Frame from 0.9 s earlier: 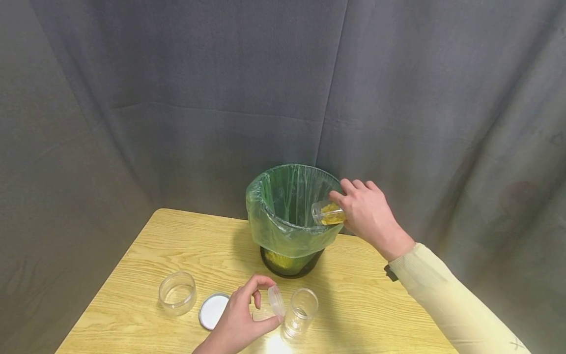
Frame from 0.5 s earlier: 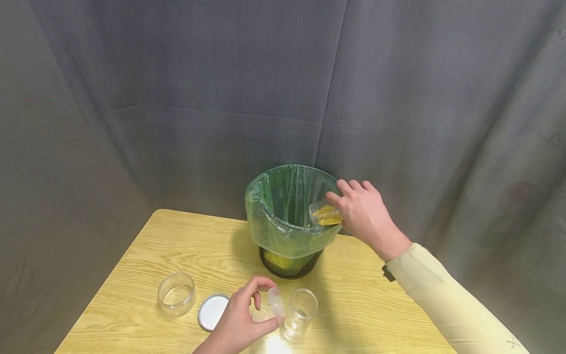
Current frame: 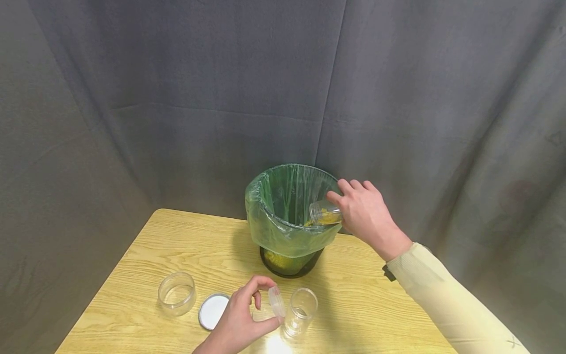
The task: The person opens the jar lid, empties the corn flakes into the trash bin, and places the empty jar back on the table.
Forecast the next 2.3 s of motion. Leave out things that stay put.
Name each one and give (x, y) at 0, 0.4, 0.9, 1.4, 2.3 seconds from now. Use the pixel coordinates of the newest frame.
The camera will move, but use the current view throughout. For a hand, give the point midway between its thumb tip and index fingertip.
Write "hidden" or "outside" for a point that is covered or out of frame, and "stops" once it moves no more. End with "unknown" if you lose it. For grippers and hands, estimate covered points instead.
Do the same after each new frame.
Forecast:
clear glass jar: (329, 212) (329, 212) (327, 212) (325, 213) (323, 201)
right hand: (340, 200) (340, 201) (338, 197) (337, 197) (329, 186)

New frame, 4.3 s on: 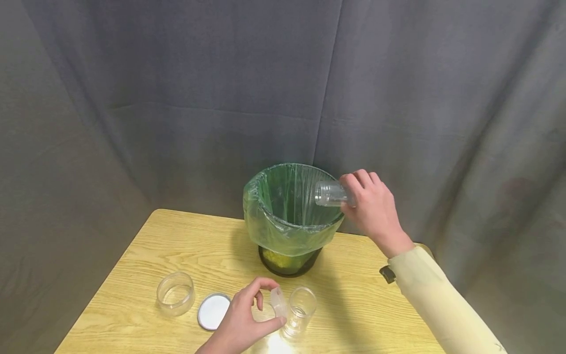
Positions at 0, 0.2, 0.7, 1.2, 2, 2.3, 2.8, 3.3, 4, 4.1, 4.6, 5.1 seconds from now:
clear glass jar: (335, 195) (342, 194) (351, 199) (360, 207) (375, 228) (379, 238) (389, 252) (396, 271) (386, 300) (385, 302) (383, 306) (381, 306)
small translucent plastic lid: (279, 303) (281, 303) (291, 301) (308, 295) (336, 290) (344, 291) (360, 298) (365, 304) (342, 315) stops
left hand: (284, 296) (284, 294) (293, 294) (310, 288) (340, 285) (346, 284) (358, 291) (359, 298) (338, 308) (336, 308) (334, 304) (333, 302)
right hand: (343, 191) (345, 193) (348, 200) (352, 208) (363, 230) (366, 240) (375, 252) (380, 263) (373, 286) (372, 288) (371, 293) (368, 295)

